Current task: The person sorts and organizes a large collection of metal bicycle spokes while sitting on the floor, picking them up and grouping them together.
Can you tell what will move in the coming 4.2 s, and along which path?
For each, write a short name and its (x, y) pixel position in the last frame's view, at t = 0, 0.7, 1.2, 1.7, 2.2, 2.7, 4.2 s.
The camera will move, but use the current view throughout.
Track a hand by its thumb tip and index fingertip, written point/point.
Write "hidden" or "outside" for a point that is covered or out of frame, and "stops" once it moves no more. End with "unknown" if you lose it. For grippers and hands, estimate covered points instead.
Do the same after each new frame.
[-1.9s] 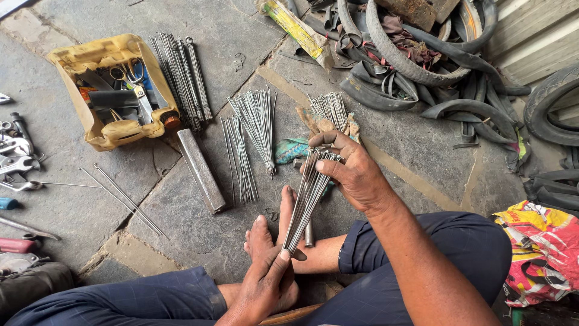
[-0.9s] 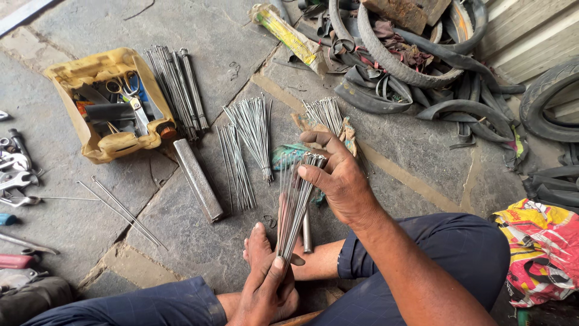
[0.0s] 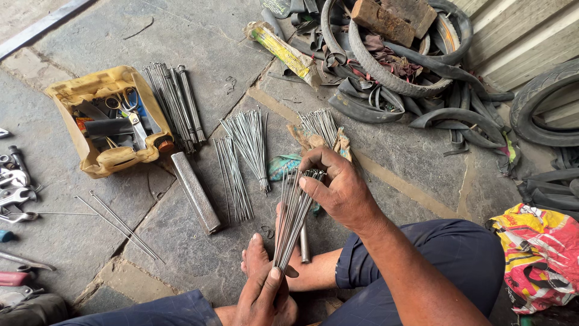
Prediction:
bundle of steel spokes: (292, 217) (288, 217) (286, 207) (264, 194) (217, 187) (205, 246) (227, 231)
single steel spoke: hidden (294, 208) (327, 147) (236, 218) (76, 271) stops
left hand: (273, 278)/(266, 257) (272, 271)/(275, 256) (270, 265)/(263, 244) (254, 251)/(271, 256) (224, 246)/(245, 249) (222, 250)/(224, 245) (238, 243)/(237, 241)
right hand: (300, 184)/(302, 170) (300, 171)/(305, 166) (398, 72)/(407, 71) (297, 131)/(296, 135) (237, 136)/(219, 158) (178, 267)/(183, 266) (198, 203)/(208, 234)

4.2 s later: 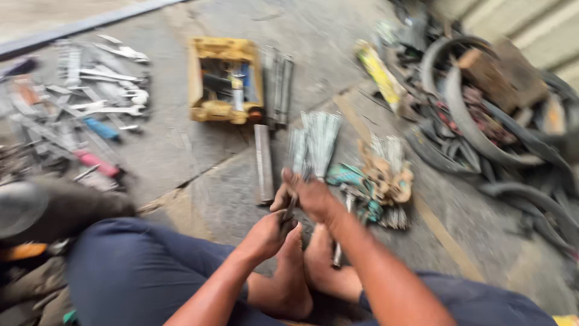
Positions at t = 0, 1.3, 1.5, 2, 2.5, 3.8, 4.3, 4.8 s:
bundle of steel spokes: (290, 206) (315, 188) (290, 206) (282, 225) (286, 214) (353, 182) (373, 191) (373, 189)
left hand: (293, 221)/(290, 220) (305, 223)/(299, 220) (283, 223)/(287, 216) (281, 224)/(279, 215) (284, 223)/(282, 212) (334, 222)/(334, 235) (340, 228)/(335, 239) (343, 228)/(341, 230)
right hand: (284, 170)/(278, 201) (316, 175)/(311, 177) (283, 209)/(283, 204) (272, 226)/(272, 218) (276, 216)/(275, 214) (382, 169)/(387, 154) (411, 169)/(420, 155) (415, 164)/(418, 152)

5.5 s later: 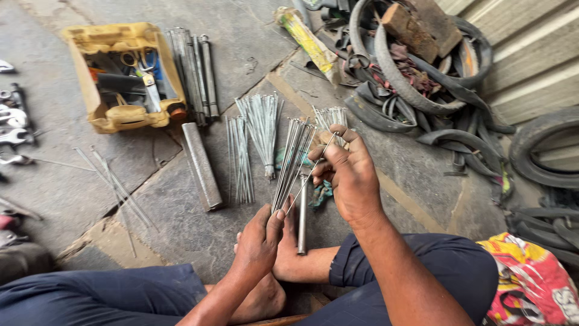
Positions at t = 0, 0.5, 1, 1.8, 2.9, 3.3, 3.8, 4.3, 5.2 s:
bundle of steel spokes: (289, 165) (276, 165) (285, 170) (255, 169) (264, 168) (272, 172) (277, 171) (290, 172) (271, 174)
single steel spoke: (310, 174) (341, 151) (292, 179) (343, 161) (274, 203) (280, 202) (284, 201) (292, 206) (279, 196)
left hand: (280, 211)/(276, 223) (270, 208)/(266, 215) (273, 213)/(265, 219) (262, 205)/(264, 212) (279, 208)/(280, 212) (284, 216)/(286, 219) (287, 219)/(285, 223) (293, 227)/(294, 225) (286, 224)/(286, 215)
right hand: (332, 148)/(333, 133) (341, 136)/(335, 142) (288, 168)/(291, 176) (346, 143)/(346, 138) (275, 184)/(271, 177) (291, 160)/(285, 151) (293, 158)/(291, 140) (312, 143)/(308, 140) (285, 175)/(282, 170)

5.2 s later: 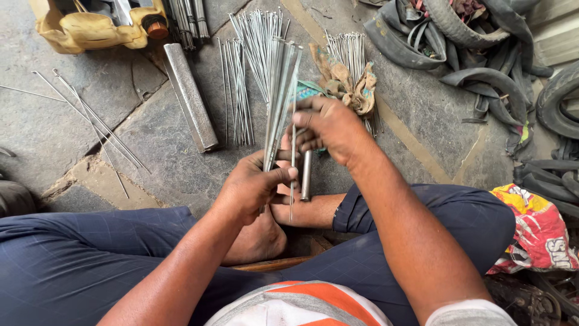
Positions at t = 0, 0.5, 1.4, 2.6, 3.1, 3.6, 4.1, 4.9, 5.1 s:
bundle of steel spokes: (280, 113) (264, 114) (261, 116) (135, 16) (202, 72) (186, 132) (227, 103) (286, 100) (277, 99)
single steel spoke: (293, 136) (290, 131) (291, 126) (106, 130) stops
left hand: (294, 171)/(294, 160) (288, 159)/(289, 154) (283, 156)/(281, 159) (170, 96)/(183, 101) (207, 105)/(208, 113) (190, 129)/(189, 130) (224, 141)/(212, 139) (275, 147)/(290, 159) (273, 148)/(285, 159)
right hand: (296, 115)/(291, 110) (290, 118)/(285, 105) (295, 116)/(292, 105) (132, 124)/(131, 112) (137, 69)/(146, 76) (130, 132)/(149, 137) (224, 32)/(227, 65) (294, 75)/(276, 80) (275, 99)/(260, 101)

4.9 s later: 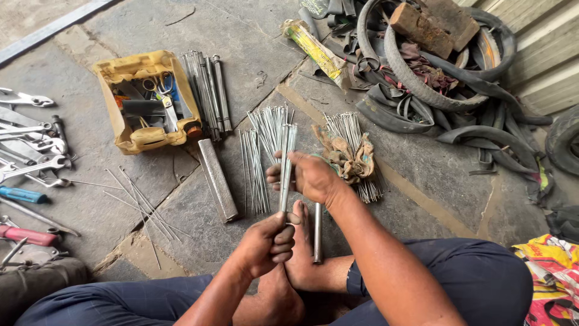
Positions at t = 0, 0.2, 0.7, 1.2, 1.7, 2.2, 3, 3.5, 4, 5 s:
bundle of steel spokes: (286, 172) (279, 171) (296, 151) (327, 150) (365, 137) (374, 116) (305, 153) (306, 158) (302, 159) (297, 161)
small bunch of silver spokes: (255, 172) (255, 172) (255, 172) (255, 172) (255, 172) (255, 172) (255, 172) (255, 172) (255, 172) (245, 160)
green patterned rag: (303, 171) (303, 171) (303, 171) (320, 172) (351, 160) (346, 163) (346, 158) stops
left hand: (280, 212)/(294, 222) (279, 213)/(290, 222) (283, 230)/(280, 237) (280, 234)/(278, 235) (288, 233)/(285, 234) (289, 232)/(286, 229) (226, 187)/(234, 185) (244, 195)/(247, 197) (257, 197)/(256, 201) (186, 172)/(192, 175)
right hand: (291, 152)/(277, 156) (277, 172)/(266, 174) (303, 169)/(304, 163) (336, 169)/(342, 164) (373, 152)/(378, 151) (365, 132)/(382, 126) (305, 166)/(302, 163) (304, 168)/(308, 161) (302, 172)/(317, 154) (242, 189)/(252, 171)

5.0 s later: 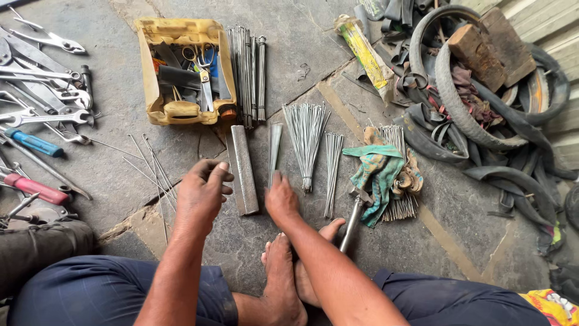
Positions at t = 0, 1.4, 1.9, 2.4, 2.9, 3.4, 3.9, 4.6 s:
small bunch of silver spokes: (274, 158) (274, 173) (274, 174) (276, 163) (282, 171) (287, 181) (294, 189) (294, 189)
left hand: (224, 166)/(227, 169) (246, 179)/(245, 179) (247, 181)/(245, 182) (251, 179)/(248, 179) (256, 181)/(253, 181) (287, 187)/(289, 178) (289, 198)/(291, 184) (284, 197)/(284, 187)
right hand: (265, 188)/(278, 171) (280, 192)/(275, 189) (283, 195)/(284, 196) (276, 176)/(282, 166) (281, 181)/(289, 169) (277, 199)/(278, 187) (280, 205)/(283, 202) (282, 204)/(284, 204)

